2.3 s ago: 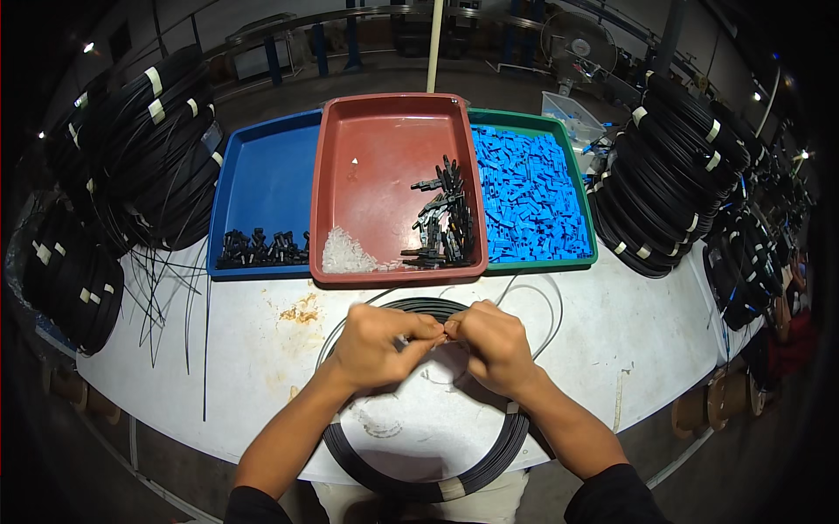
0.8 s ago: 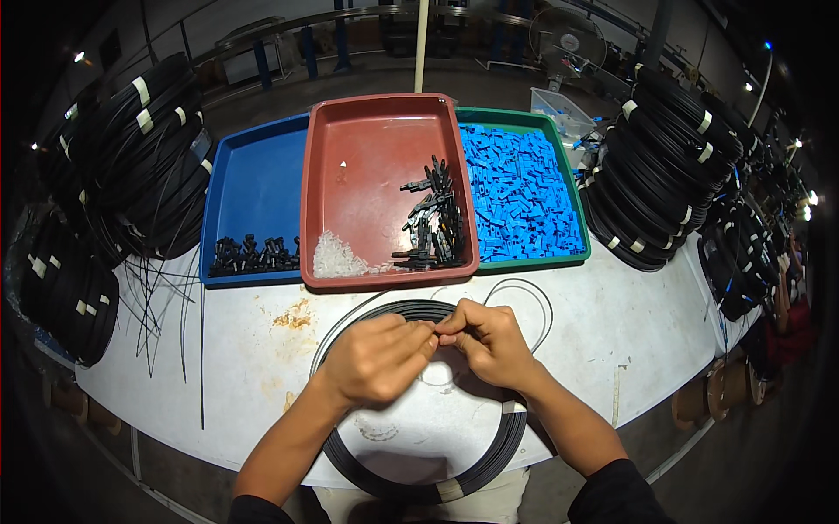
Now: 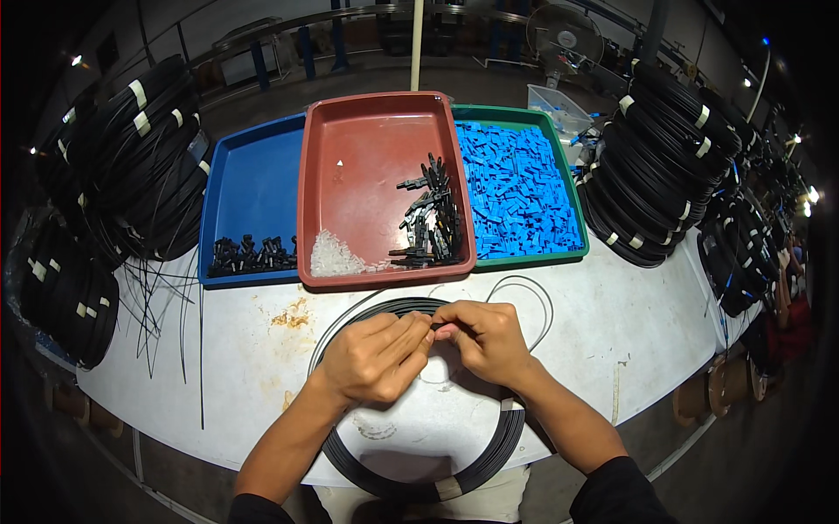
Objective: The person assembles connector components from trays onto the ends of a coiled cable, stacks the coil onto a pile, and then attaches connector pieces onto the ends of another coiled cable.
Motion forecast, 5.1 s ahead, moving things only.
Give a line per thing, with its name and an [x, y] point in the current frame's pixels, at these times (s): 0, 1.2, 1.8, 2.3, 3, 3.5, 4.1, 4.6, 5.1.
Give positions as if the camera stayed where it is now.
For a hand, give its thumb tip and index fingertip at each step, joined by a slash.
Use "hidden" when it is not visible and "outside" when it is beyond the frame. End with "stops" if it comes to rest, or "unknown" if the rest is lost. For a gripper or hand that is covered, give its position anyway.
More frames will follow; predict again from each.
coiled black cable: [419, 400] [419, 402] [420, 401] [417, 400] [418, 395] [419, 390] [489, 405] [516, 378] [477, 371]
blue connector housing: hidden [411, 330] [410, 329] [424, 304] [372, 320] [359, 326] hidden hidden [539, 320]
left hand: [420, 342]/[421, 335] [424, 336]/[417, 274] [421, 336]/[416, 275] [358, 281]/[347, 251] [354, 278]/[351, 260] [309, 255]/[316, 253] [435, 331]/[415, 264] [433, 334]/[421, 267] [391, 349]/[402, 283]
right hand: [439, 328]/[437, 319] [448, 323]/[442, 315] [448, 327]/[444, 315] [451, 312]/[453, 299] [381, 334]/[384, 299] [379, 326]/[363, 297] [480, 282]/[527, 244] [576, 306]/[568, 257] [498, 308]/[500, 282]

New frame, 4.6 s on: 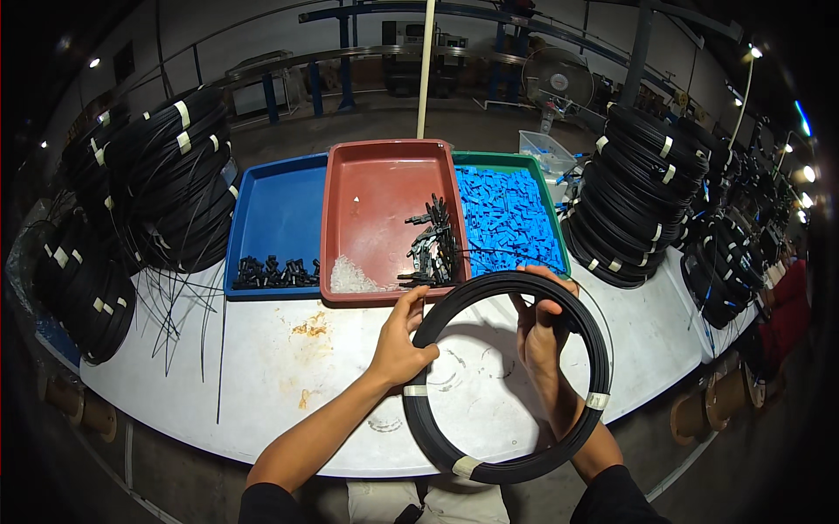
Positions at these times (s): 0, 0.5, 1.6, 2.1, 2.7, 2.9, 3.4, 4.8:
coiled black cable: [506, 377] [472, 376] [426, 393] [424, 396] [414, 405] [411, 398] [393, 385] [403, 390]
blue connector housing: hidden [527, 333] [515, 315] stops
left hand: [435, 345]/[425, 287] [399, 355]/[409, 300] [360, 366]/[372, 325] [356, 367]/[367, 328] [336, 366]/[328, 339] [280, 315]/[280, 308] [264, 272]/[266, 270] [270, 270]/[276, 265]
right hand: [552, 309]/[546, 274] [490, 322]/[493, 302] [520, 353]/[487, 314] [424, 267]/[428, 262] [345, 282]/[347, 278] [341, 295]/[342, 289] [336, 311]/[338, 305] [343, 315]/[331, 303]

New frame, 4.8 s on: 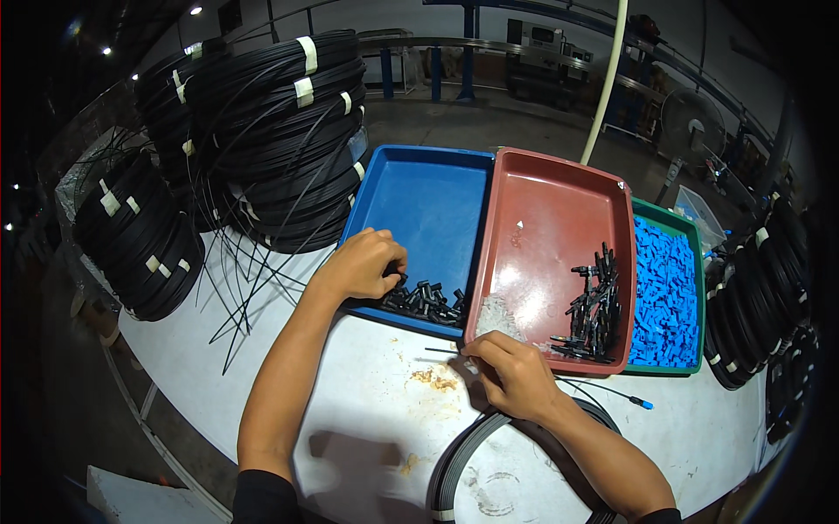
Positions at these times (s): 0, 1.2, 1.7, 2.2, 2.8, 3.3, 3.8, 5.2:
left hand: [389, 279]/[398, 275] [403, 288]/[407, 276] [471, 302]/[463, 292] [536, 366]/[535, 357] [496, 345]/[497, 336] [365, 272]/[369, 262] [382, 268]/[392, 263] [398, 264]/[399, 252]
right hand: [480, 368]/[470, 353] [478, 369]/[469, 358] [541, 349]/[536, 335] [571, 366]/[573, 368] [555, 369]/[559, 364] [457, 381]/[461, 375] [456, 391]/[459, 385] [450, 385]/[454, 381]

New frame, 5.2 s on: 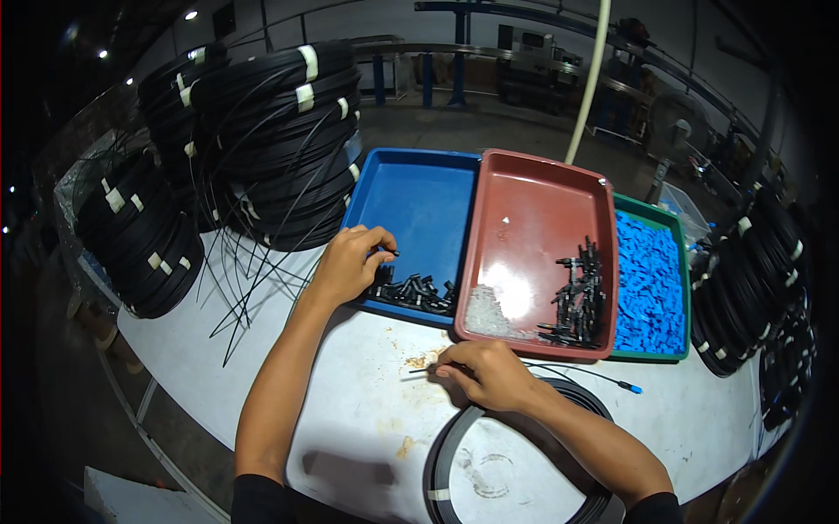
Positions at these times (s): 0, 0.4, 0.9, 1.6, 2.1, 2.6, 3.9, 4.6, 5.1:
coiled black cable: [520, 461] [524, 464] [525, 467] [541, 470] stops
small black connector cap: [393, 253] [477, 275] [551, 330] [554, 361] [556, 369] [551, 371] [566, 378] [559, 388] hidden
left hand: [390, 258]/[391, 246] [472, 284]/[471, 267] [546, 332]/[541, 323] [547, 367]/[549, 358] [548, 375]/[552, 365] [546, 378]/[542, 370] [552, 380]/[555, 372] [546, 372]/[550, 365] [541, 332]/[551, 314]
right hand: [441, 371]/[445, 368] [457, 372]/[462, 367] [575, 346]/[574, 345] [582, 370]/[584, 369] [581, 372]/[583, 371] [580, 376]/[582, 373] [573, 386]/[578, 374] [562, 398]/[563, 386] [561, 395]/[562, 385]

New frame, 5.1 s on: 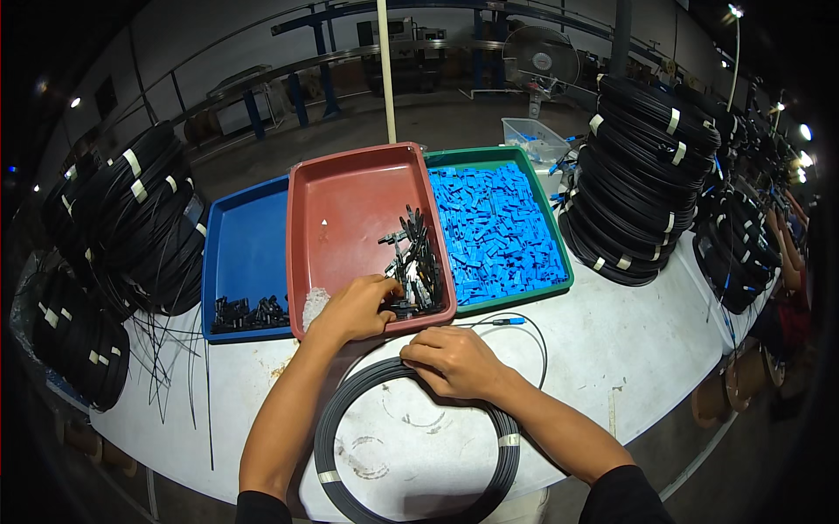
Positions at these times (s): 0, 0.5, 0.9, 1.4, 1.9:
long black connector body: hidden [413, 275] [410, 279] [405, 277] [390, 328]
left hand: [388, 312]/[393, 293] [410, 288]/[405, 271] [404, 292]/[399, 279] [390, 294]/[382, 276] [384, 328]/[373, 311]

